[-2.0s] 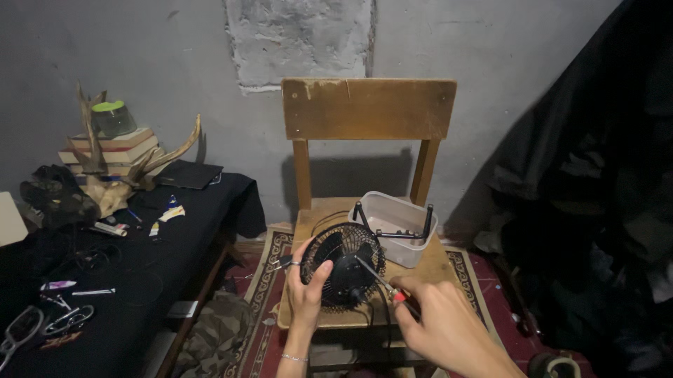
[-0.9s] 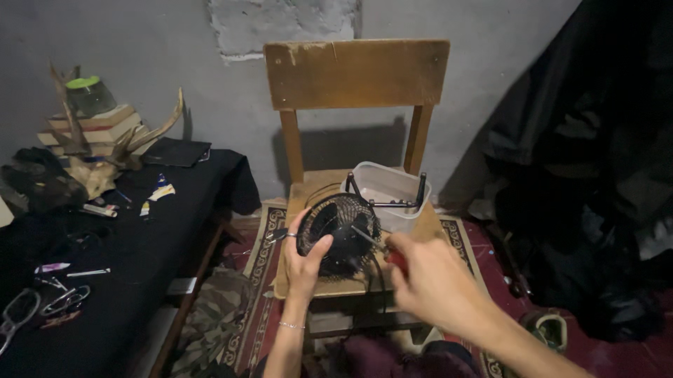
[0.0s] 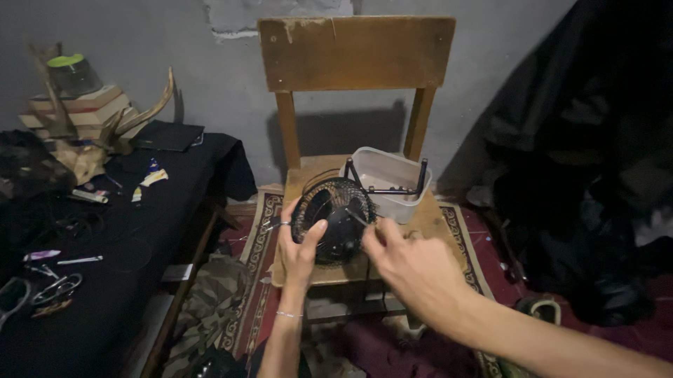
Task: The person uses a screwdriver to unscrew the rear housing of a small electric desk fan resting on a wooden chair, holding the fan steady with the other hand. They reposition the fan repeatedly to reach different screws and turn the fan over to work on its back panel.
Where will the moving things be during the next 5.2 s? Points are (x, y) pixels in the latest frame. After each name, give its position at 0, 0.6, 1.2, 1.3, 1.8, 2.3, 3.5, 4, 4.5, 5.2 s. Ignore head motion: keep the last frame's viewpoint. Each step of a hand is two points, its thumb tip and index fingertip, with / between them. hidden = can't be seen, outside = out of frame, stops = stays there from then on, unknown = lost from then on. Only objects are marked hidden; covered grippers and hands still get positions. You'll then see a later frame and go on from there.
right hand: (391, 257)/(377, 223) (394, 254)/(396, 243) (388, 248)/(404, 226) (392, 241)/(414, 237) (387, 257)/(394, 248) (408, 272)/(391, 226) (372, 249)/(403, 246) (391, 239)/(395, 244) (391, 245)/(380, 227) (392, 247)/(393, 245)

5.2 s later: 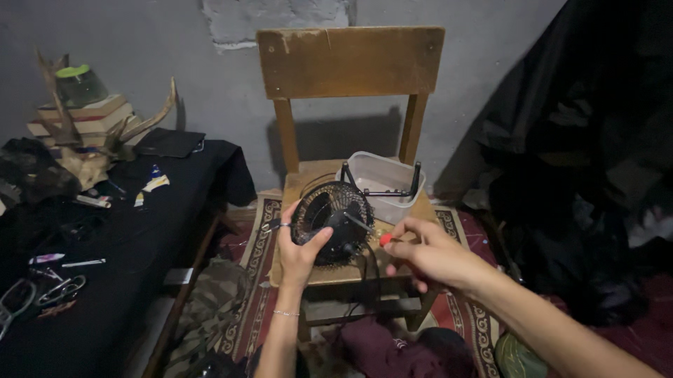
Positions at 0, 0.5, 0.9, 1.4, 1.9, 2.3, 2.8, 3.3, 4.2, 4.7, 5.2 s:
red-handled screwdriver: (383, 238) (372, 228) (385, 231) (385, 241) (375, 241) (394, 241) (388, 252) (372, 232) (398, 275) (397, 270) (400, 250)
left hand: (329, 230)/(306, 202) (328, 230)/(305, 203) (329, 230)/(306, 203) (330, 230)/(307, 202) (328, 233)/(307, 205) (330, 234)/(306, 205) (329, 235)/(303, 205) (328, 234)/(303, 205) (348, 243)/(327, 186) (350, 242)/(339, 191) (347, 237)/(323, 190)
right hand: (387, 248)/(389, 246) (389, 253)/(383, 241) (392, 236)/(407, 236) (394, 239)/(393, 242) (392, 269)/(379, 244) (401, 262)/(421, 246) (399, 247)/(393, 259) (394, 271)/(378, 250) (413, 272)/(397, 285) (391, 270)/(387, 276) (397, 267)/(411, 238)

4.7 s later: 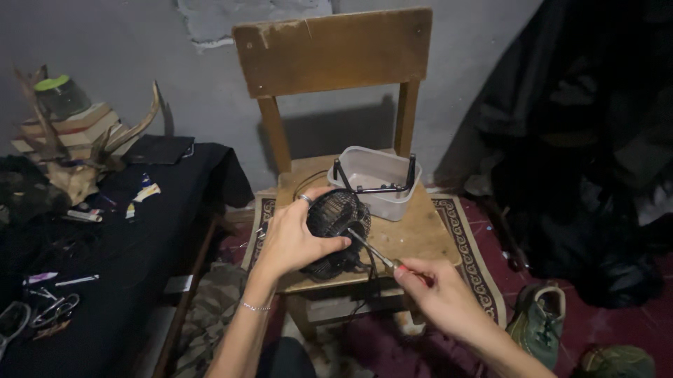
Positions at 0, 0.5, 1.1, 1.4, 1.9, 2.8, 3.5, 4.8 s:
small black desk fan: (335, 231) (329, 231) (317, 225) (321, 225) (322, 224) (323, 225) (322, 227) (316, 226)
red-handled screwdriver: (397, 267) (399, 246) (382, 235) (395, 235) (389, 234) (396, 236) (394, 242) (391, 247)
left hand: (347, 242)/(333, 190) (343, 236)/(316, 189) (330, 228)/(302, 185) (338, 228)/(309, 184) (338, 228)/(309, 184) (339, 231)/(310, 185) (337, 231)/(308, 186) (331, 230)/(299, 187)
right hand: (391, 267)/(388, 274) (397, 264)/(411, 234) (396, 255)/(399, 241) (399, 250)/(412, 231) (411, 255)/(407, 237) (405, 251)/(411, 241) (395, 257)/(394, 226) (391, 258)/(392, 236)

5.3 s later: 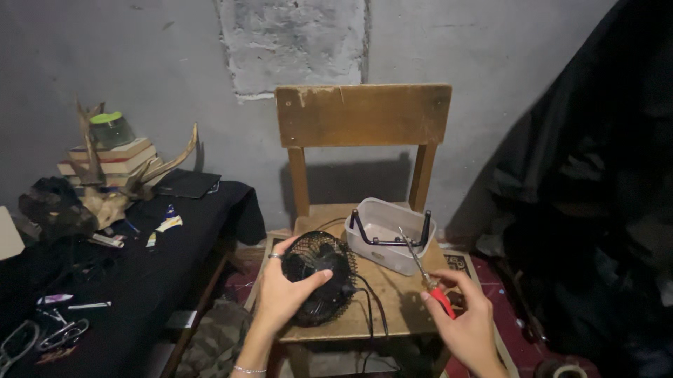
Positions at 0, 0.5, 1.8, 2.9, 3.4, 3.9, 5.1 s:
small black desk fan: (319, 275) (337, 287) (346, 289) (346, 289) (346, 289) (343, 277) (341, 259)
red-handled screwdriver: (433, 288) (437, 292) (408, 330) (427, 342) (415, 318) (394, 296) (385, 312)
tiny screw: (400, 229) (410, 230) (377, 251) hidden hidden hidden hidden
left hand: (325, 275)/(299, 239) (322, 269)/(308, 263) (373, 257)/(375, 252) (370, 206)/(371, 199) (300, 269)/(290, 275) (339, 271)/(303, 259) (348, 282)/(314, 242)
right hand: (425, 295)/(433, 273) (429, 305)/(439, 282) (399, 341)/(409, 316) (418, 346)/(429, 329) (409, 327)/(416, 311) (389, 302)/(397, 293) (388, 319)/(382, 288)

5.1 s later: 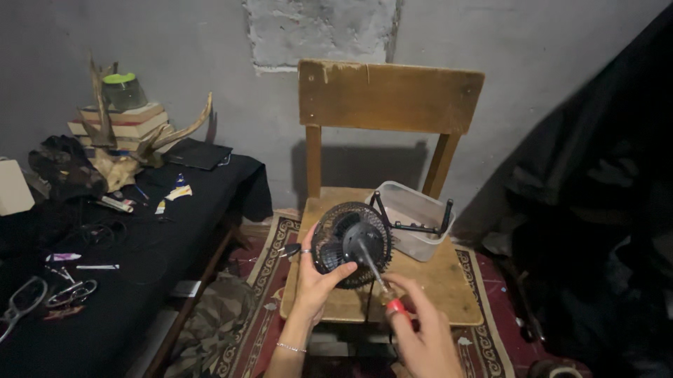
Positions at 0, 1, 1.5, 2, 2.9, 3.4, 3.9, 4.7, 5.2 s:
red-handled screwdriver: (390, 300) (371, 308) (377, 307) (378, 290) (387, 301) (385, 302) (394, 294) (390, 302) (386, 286)
right hand: (393, 308)/(389, 277) (370, 316)/(365, 285) (383, 308)/(382, 308) (387, 303)/(386, 292) (397, 304)/(390, 316) (394, 316)/(398, 314) (407, 319)/(402, 290) (389, 312)/(392, 304) (408, 326)/(390, 294)

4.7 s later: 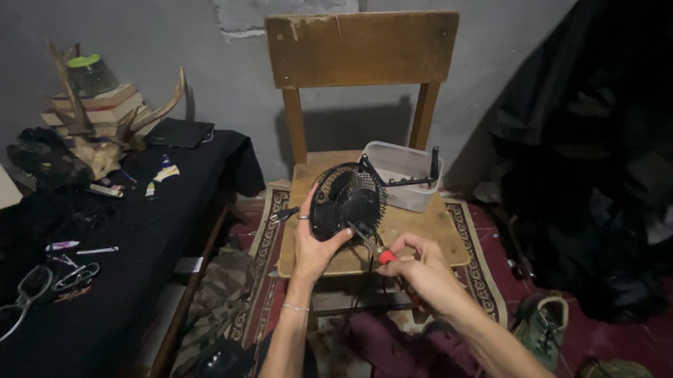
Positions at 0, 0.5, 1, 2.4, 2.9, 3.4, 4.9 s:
red-handled screwdriver: (383, 254) (377, 238) (385, 260) (376, 242) (386, 255) (377, 248) (378, 245)
right hand: (382, 263)/(385, 255) (400, 272)/(380, 245) (394, 268)/(384, 273) (386, 270)/(378, 242) (400, 252)/(377, 243) (396, 283)/(379, 245) (403, 278)/(393, 250)

